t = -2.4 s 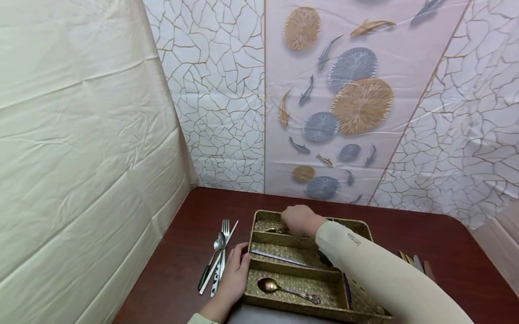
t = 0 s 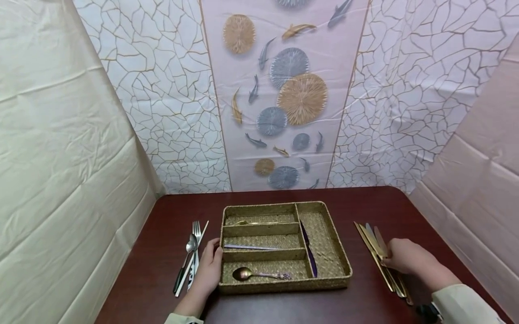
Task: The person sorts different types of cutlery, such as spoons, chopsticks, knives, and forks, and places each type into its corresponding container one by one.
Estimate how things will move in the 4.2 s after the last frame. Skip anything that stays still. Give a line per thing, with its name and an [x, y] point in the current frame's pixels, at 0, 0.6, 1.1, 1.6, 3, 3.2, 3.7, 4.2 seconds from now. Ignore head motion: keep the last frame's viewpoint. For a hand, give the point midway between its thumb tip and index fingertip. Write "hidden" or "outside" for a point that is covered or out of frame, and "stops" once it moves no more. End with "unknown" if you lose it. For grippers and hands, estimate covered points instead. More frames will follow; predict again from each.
gold table knife: [379, 253] [378, 251] [378, 248] [355, 230] [312, 242] stops
right hand: [390, 261] [390, 262] [391, 261] [365, 240] [322, 246] stops

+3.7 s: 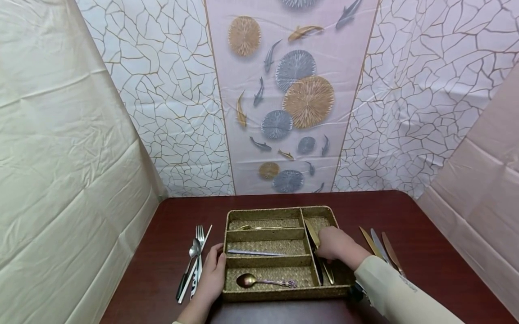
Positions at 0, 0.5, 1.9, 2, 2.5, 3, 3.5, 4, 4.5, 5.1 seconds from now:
gold table knife: [376, 251] [376, 251] [376, 251] [376, 251] [376, 251] [376, 251] [376, 251] [376, 251] [376, 251] [399, 268]
right hand: [327, 250] [326, 251] [326, 250] [327, 249] [338, 241] [347, 236] [366, 236] [387, 248] [387, 258] [387, 263]

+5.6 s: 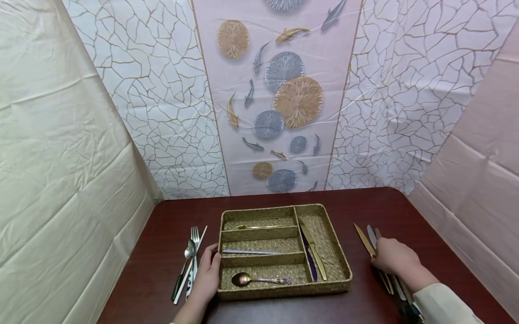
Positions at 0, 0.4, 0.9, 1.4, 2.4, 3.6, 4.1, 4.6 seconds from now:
gold table knife: [373, 255] [372, 256] [368, 249] [357, 236] [320, 236] [316, 245] stops
right hand: [380, 258] [380, 260] [376, 254] [366, 242] [331, 239] [324, 245] stops

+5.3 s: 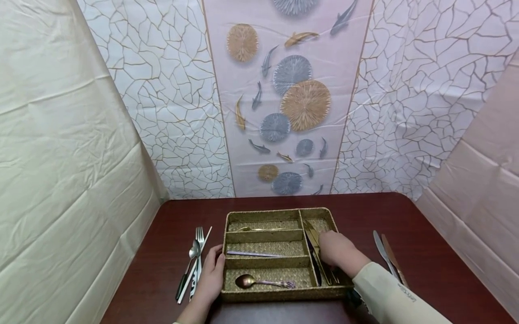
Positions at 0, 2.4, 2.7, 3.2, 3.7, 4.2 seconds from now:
right hand: [327, 242] [395, 256] [394, 267] [394, 267] [390, 270] [385, 271]

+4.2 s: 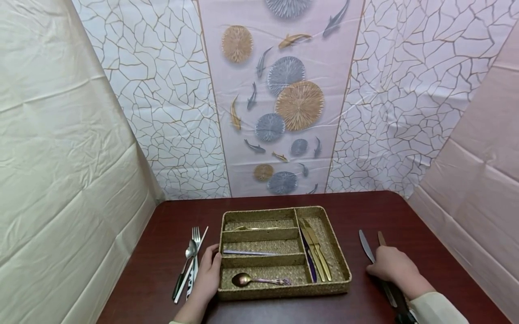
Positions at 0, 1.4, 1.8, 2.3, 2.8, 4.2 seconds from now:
silver table knife: [374, 261] [330, 240] [323, 240] [318, 239] [316, 244] [325, 249]
right hand: [379, 267] [339, 241] [327, 242] [325, 244] [323, 245] [332, 245]

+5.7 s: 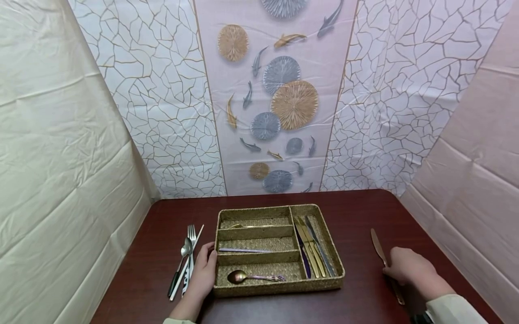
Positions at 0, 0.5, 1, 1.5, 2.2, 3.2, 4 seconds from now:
copper table knife: [385, 262] [384, 262] [370, 251] [356, 239] [317, 236] [310, 242] [312, 245]

